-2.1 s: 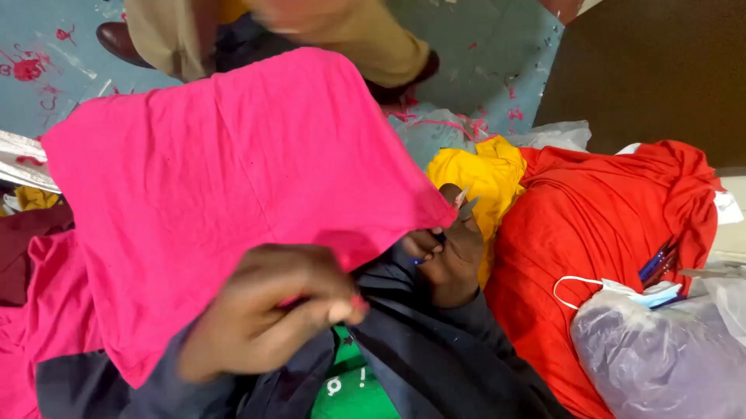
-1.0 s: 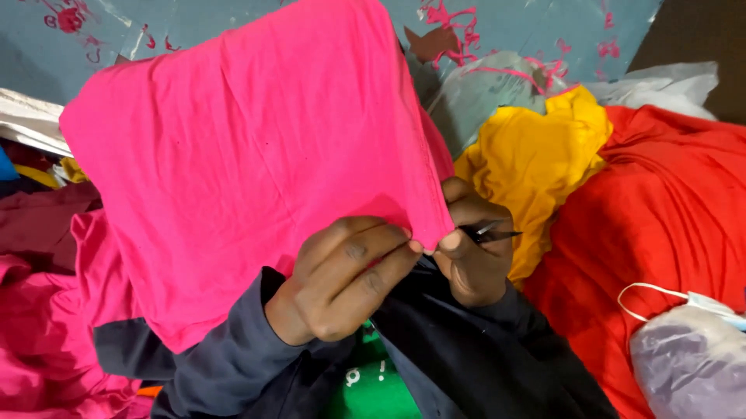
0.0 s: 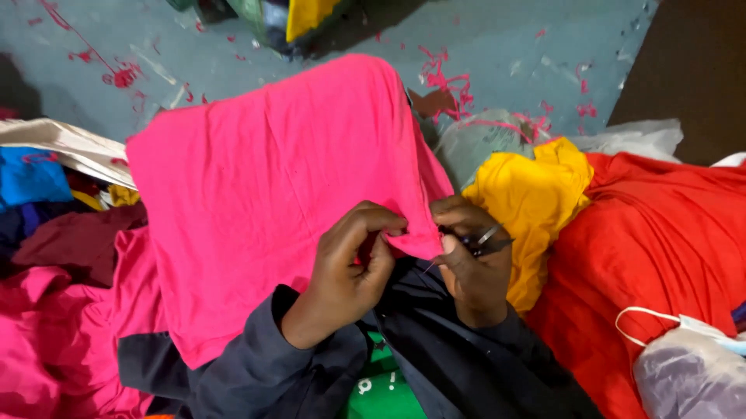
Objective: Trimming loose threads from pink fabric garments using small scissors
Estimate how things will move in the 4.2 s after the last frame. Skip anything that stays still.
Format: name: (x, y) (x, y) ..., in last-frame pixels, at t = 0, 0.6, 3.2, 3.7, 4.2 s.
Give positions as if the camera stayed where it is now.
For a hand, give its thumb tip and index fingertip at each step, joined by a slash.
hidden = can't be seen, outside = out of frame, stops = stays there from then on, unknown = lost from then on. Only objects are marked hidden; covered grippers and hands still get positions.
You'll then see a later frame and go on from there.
pink fabric garment: (280, 192) (257, 225) hidden (234, 252) (244, 241)
small blue-handled scissors: (478, 244) (425, 231) hidden (388, 253) (387, 267)
left hand: (389, 233)/(406, 223) (360, 226)/(380, 236) unknown
right hand: (443, 237)/(441, 223) (386, 233)/(379, 213) unknown

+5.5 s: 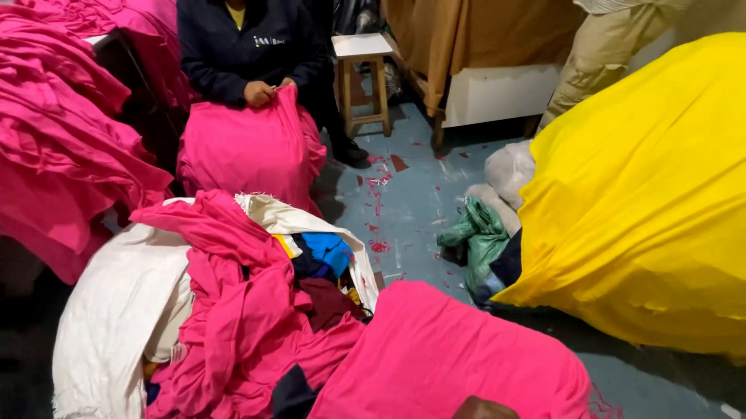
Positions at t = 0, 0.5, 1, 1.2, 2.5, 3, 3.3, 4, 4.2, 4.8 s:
pink fabric garment: hidden hidden (456, 372) (466, 373) (480, 355) (492, 357) (495, 356) (496, 354) (499, 355) (495, 363)

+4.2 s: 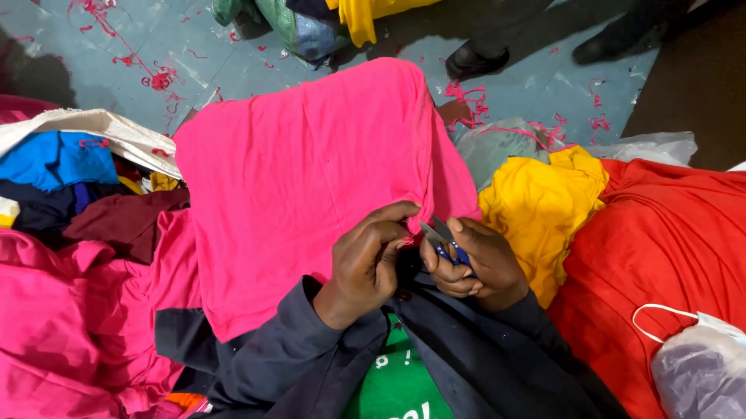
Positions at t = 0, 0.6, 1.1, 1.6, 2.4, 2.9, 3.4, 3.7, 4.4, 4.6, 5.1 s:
pink fabric garment: (305, 178) (315, 181) (307, 185) (305, 186) (303, 192) (304, 193) (312, 191) (301, 189) (297, 203) (296, 211) (299, 214)
small blue-handled scissors: (446, 242) (457, 215) (456, 212) (456, 191) (452, 195) (460, 182) (478, 173) (481, 177) (475, 216) (485, 201) (480, 178)
left hand: (400, 235)/(407, 240) (404, 224)/(408, 227) (393, 220)/(395, 218) (394, 213)/(398, 219) (409, 225)/(414, 216) (395, 205)/(402, 208) (120, 126)/(115, 72) (421, 201)/(426, 176) (427, 196)/(439, 198) (435, 185)/(447, 192) (428, 147)/(440, 153)
right hand: (450, 221)/(432, 267) (426, 218)/(425, 196) (426, 212)/(429, 207) (433, 186)/(432, 196) (429, 190)/(425, 196) (442, 183)/(441, 190) (467, 169)/(472, 176) (467, 168)/(461, 183) (436, 203)/(441, 191) (462, 195)/(450, 192) (460, 188)/(447, 172)

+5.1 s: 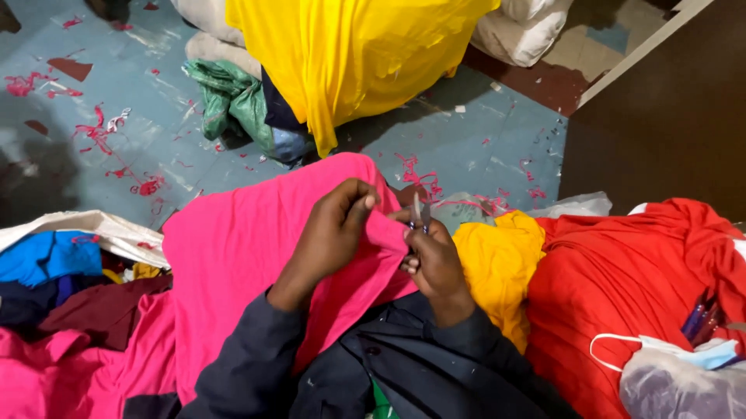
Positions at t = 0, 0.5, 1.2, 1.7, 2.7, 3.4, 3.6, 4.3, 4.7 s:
pink fabric garment: (274, 262) (271, 266) (269, 260) (267, 260) (265, 262) (266, 259) (268, 258) (272, 254) (286, 249)
small blue-handled scissors: (418, 223) (416, 219) (415, 226) (410, 231) (389, 257) (384, 258) (383, 254) (423, 221) (420, 213)
left hand: (370, 198)/(379, 202) (357, 219)/(356, 215) (364, 225)/(368, 223) (375, 232)/(374, 228) (366, 224)/(370, 225) (362, 225)/(367, 228) (365, 228)/(370, 231) (332, 225)/(331, 223) (271, 224)/(256, 199)
right hand: (404, 232)/(393, 222) (394, 218)/(386, 212) (400, 223)/(393, 223) (392, 226)/(387, 228) (396, 239)/(374, 272) (391, 241)/(373, 272) (391, 239)/(374, 272) (403, 219)/(404, 226) (410, 212)/(409, 213)

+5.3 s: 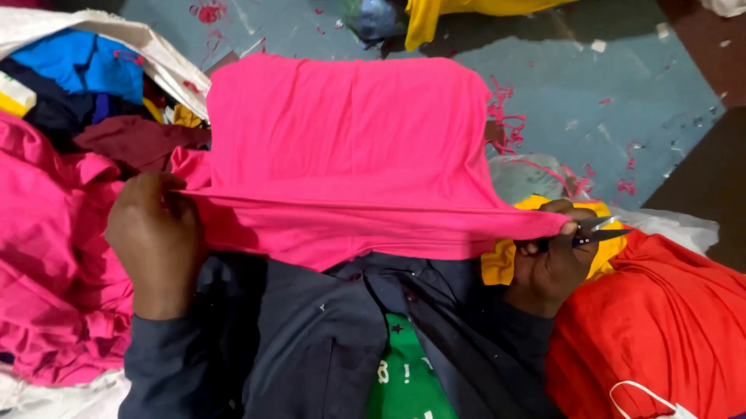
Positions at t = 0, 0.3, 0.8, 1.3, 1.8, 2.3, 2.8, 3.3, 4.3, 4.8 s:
pink fabric garment: (347, 169) (346, 159) (344, 153) (347, 157) (349, 166) (343, 168) (340, 167) (336, 166) (325, 169) (331, 171)
small blue-handled scissors: (583, 234) (543, 243) (518, 248) (524, 252) (521, 270) (496, 267) (490, 267) (470, 265) (483, 267) (501, 260)
left hand: (170, 205)/(176, 187) (99, 171)/(106, 152) (340, 251)/(374, 227) (471, 252)/(474, 254) (466, 256)/(463, 270) (446, 262)/(443, 277) (456, 271)/(441, 285) (458, 271)/(449, 292) (447, 257)/(442, 269) (418, 246)/(437, 250)
right hand: (568, 223)/(562, 223) (492, 235)/(515, 230) (493, 225)/(508, 243) (486, 228)/(508, 248) (482, 253)/(502, 254) (485, 289)/(480, 264) (481, 286)/(482, 267) (463, 281)/(476, 271) (450, 269)/(476, 277) (475, 271)/(483, 256)

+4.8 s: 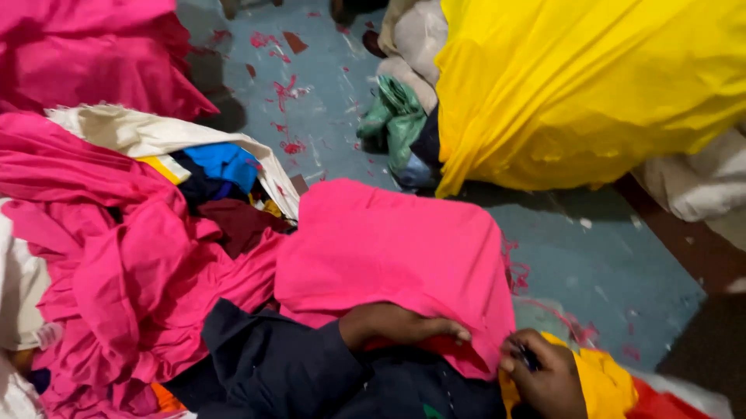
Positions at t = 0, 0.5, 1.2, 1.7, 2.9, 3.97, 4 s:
pink fabric garment: (396, 262) (407, 260) (411, 256) (405, 256) (401, 254) (412, 255) (414, 254)
small blue-handled scissors: (526, 356) (507, 340) (493, 340) (483, 339) (467, 327) (497, 345) (496, 345)
left hand: (459, 330)/(472, 341) (462, 330)/(457, 344) (472, 338)/(466, 351) (471, 346)/(442, 364) (462, 350)/(451, 372) (446, 335)/(449, 344) (445, 335)/(447, 344)
right hand: (505, 360)/(509, 355) (498, 348)/(492, 338) (484, 343)/(488, 344) (475, 341)/(480, 349) (466, 334)/(469, 343) (490, 356)/(483, 347) (488, 354)/(481, 346)

